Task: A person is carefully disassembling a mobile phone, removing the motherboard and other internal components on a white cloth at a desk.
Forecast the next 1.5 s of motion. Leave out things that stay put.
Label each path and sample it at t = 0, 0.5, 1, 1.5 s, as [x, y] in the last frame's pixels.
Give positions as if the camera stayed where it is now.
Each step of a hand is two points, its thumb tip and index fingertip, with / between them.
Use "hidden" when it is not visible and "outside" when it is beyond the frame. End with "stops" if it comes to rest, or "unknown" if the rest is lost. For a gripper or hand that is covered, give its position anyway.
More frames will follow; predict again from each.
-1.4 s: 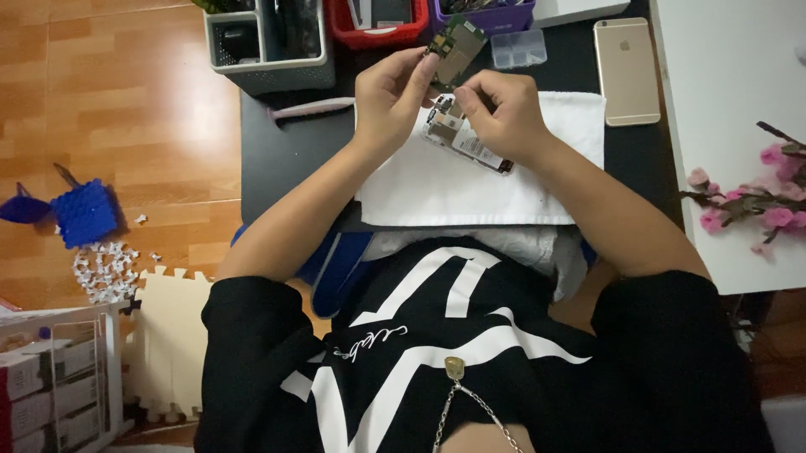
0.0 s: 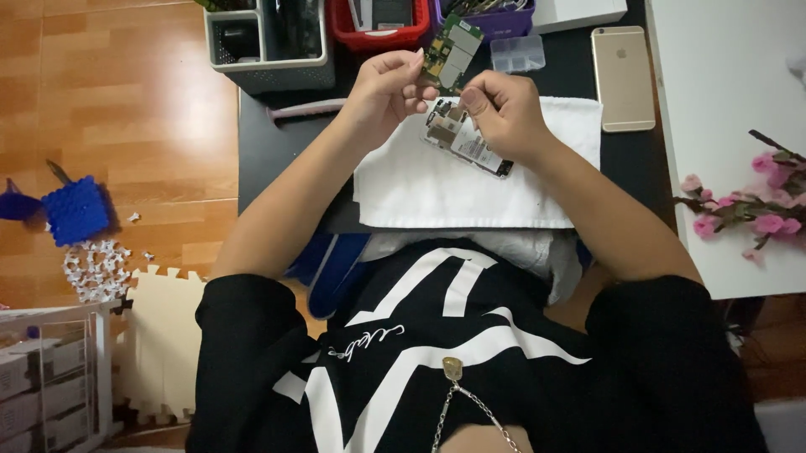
green phone motherboard: [452, 53] [466, 62] [461, 75] [520, 30]
left hand: [421, 61]/[424, 72] [437, 71]/[442, 79] [438, 72]/[440, 84] [418, 50]/[423, 39]
right hand: [463, 89]/[462, 108] [465, 89]/[459, 93] [461, 97]/[464, 108] [510, 51]/[507, 60]

